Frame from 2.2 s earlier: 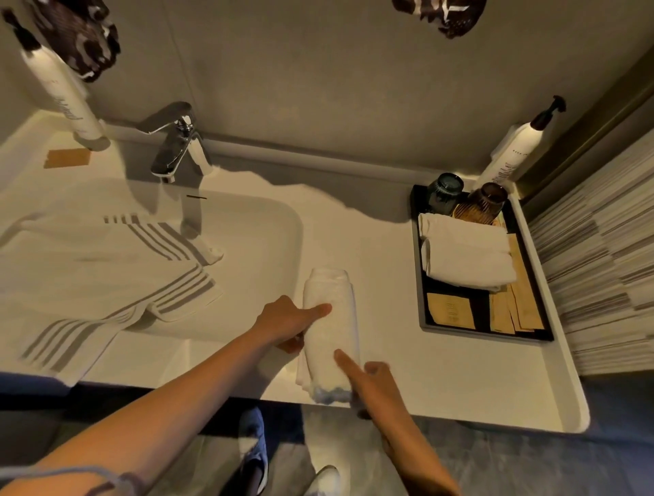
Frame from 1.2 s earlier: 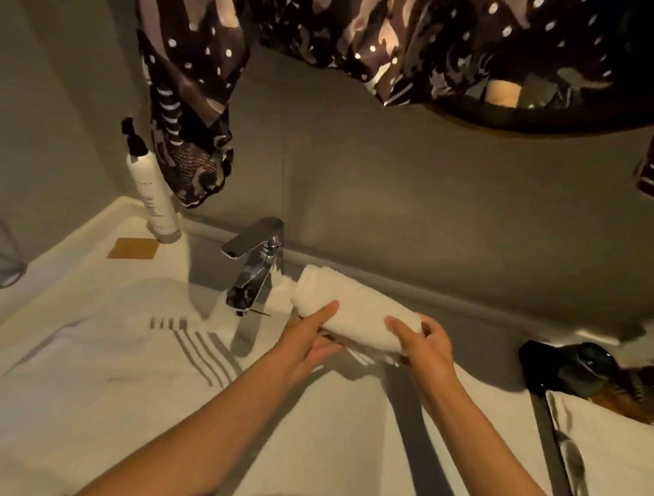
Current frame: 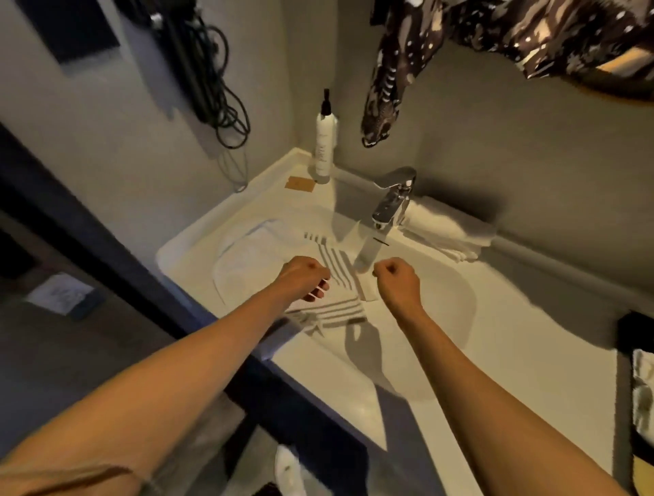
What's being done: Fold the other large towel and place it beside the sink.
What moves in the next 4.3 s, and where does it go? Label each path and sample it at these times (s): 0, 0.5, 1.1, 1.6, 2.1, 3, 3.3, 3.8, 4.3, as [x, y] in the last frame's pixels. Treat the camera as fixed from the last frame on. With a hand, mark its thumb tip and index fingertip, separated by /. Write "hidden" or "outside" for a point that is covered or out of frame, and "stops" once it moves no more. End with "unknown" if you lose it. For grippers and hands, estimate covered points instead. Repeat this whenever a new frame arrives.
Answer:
white towel with grey stripes: [286, 278] [287, 278] [433, 377] [504, 419] [644, 457] outside outside [468, 419] [426, 429]
left hand: [326, 273]/[328, 282] [294, 314]/[294, 311] outside/[608, 494] outside [540, 492]/[565, 470] outside [401, 368]/[376, 364] [379, 397]/[350, 369] [361, 359]/[343, 365]
right hand: [381, 267]/[375, 272] [324, 308]/[325, 326] [562, 408]/[556, 405] outside outside outside outside [545, 331]/[550, 354] [518, 396]/[546, 402]

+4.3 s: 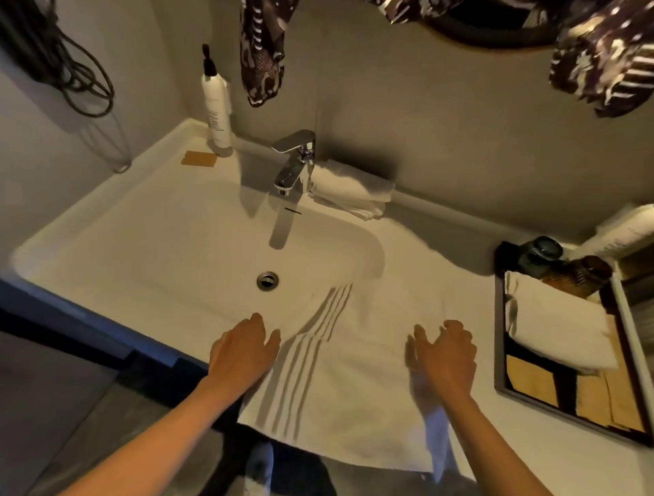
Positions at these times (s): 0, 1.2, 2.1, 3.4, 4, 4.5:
white towel with grey stripes: [353, 378] [500, 367] [504, 374] [484, 426] [486, 432] [490, 410]
left hand: [277, 326]/[260, 336] [422, 319]/[409, 325] [427, 377]/[436, 350] [371, 478]/[378, 479] [619, 363]/[626, 341] [596, 321]/[586, 316]
right hand: [419, 328]/[443, 328] [444, 284]/[446, 279] [522, 398]/[509, 384] outside outside outside

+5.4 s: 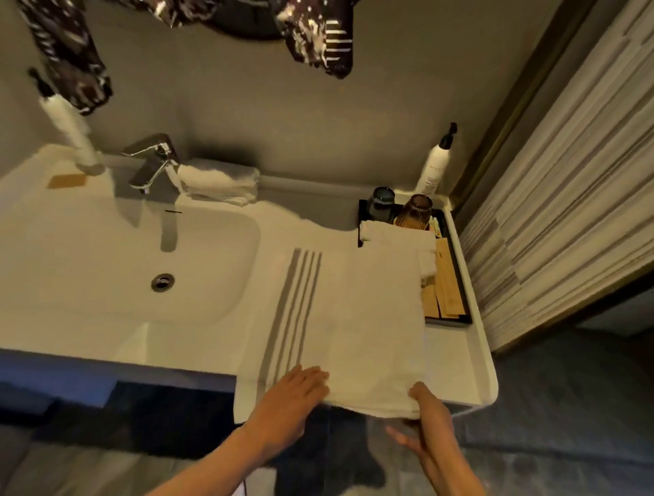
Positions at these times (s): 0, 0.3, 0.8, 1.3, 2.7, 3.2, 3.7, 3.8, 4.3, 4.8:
white towel with grey stripes: [339, 327] [341, 326] [337, 325] [286, 327] [291, 287] [294, 293] [294, 294] [293, 294] [292, 317] [295, 317]
left hand: [289, 428]/[321, 402] [310, 364]/[311, 362] [298, 359]/[309, 350] [271, 310]/[267, 313] [278, 296]/[282, 283] unknown
right hand: [405, 387]/[403, 388] [412, 356]/[415, 374] [389, 305]/[394, 308] [290, 329]/[287, 336] [269, 339]/[286, 316] [273, 330]/[289, 309] [274, 337]/[287, 307] [271, 330]/[286, 308] [329, 454]/[308, 399] [327, 380]/[316, 373]

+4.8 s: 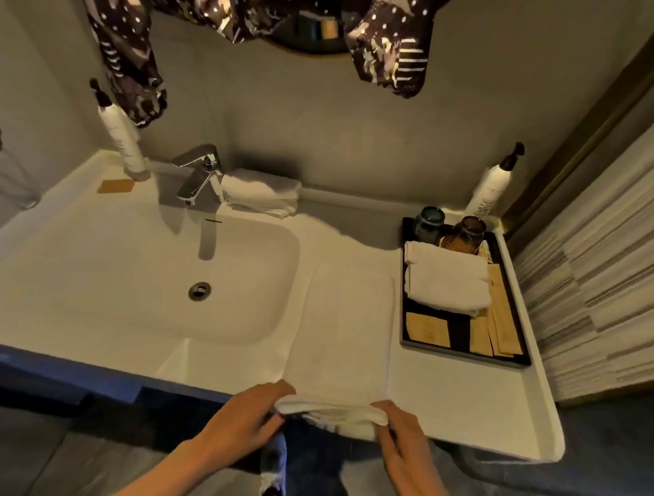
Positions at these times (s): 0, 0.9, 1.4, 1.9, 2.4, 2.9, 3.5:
white towel with grey stripes: [342, 348] [346, 308] [347, 311] [346, 323] [337, 314] [341, 310] [328, 221]
left hand: [292, 413]/[299, 404] [342, 303]/[352, 280] [318, 343]/[328, 320] [328, 297]/[319, 294] [338, 292]/[339, 279] [330, 312]/[335, 290] [310, 265]/[323, 243]
right hand: [374, 421]/[363, 412] [349, 303]/[359, 282] [358, 371]/[359, 339] [376, 305]/[384, 302] [343, 314]/[345, 291] [354, 321]/[351, 296] [342, 244]/[333, 218]

